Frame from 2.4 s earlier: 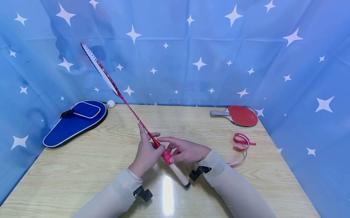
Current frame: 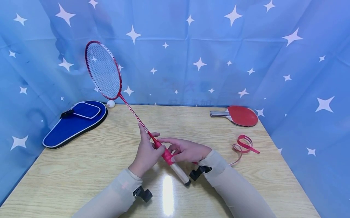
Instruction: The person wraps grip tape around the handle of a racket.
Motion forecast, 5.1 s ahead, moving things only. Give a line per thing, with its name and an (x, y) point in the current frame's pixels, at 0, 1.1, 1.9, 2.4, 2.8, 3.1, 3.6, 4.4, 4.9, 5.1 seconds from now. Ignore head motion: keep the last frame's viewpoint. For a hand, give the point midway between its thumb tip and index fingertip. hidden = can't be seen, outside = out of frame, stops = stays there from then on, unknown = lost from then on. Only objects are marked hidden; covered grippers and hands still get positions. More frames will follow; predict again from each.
pink grip tape: (241, 150) (240, 152) (238, 155) (238, 156) (237, 156) (237, 156) stops

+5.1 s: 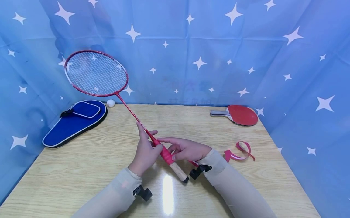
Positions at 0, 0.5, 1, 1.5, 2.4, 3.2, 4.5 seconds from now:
pink grip tape: (235, 157) (235, 160) (236, 162) (236, 163) (237, 164) stops

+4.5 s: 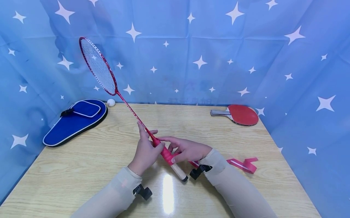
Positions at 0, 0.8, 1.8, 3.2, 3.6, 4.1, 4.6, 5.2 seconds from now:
pink grip tape: (240, 165) (240, 166) (241, 168) (235, 167) (233, 165) (232, 164) (194, 164) (194, 165)

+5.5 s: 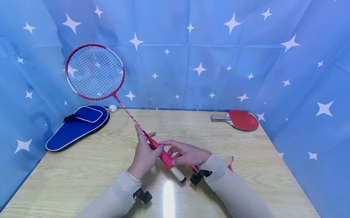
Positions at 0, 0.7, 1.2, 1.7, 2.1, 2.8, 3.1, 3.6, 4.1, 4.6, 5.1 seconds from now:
pink grip tape: (194, 169) (194, 169) (194, 169) (193, 168) (193, 168) (192, 167) (168, 160) stops

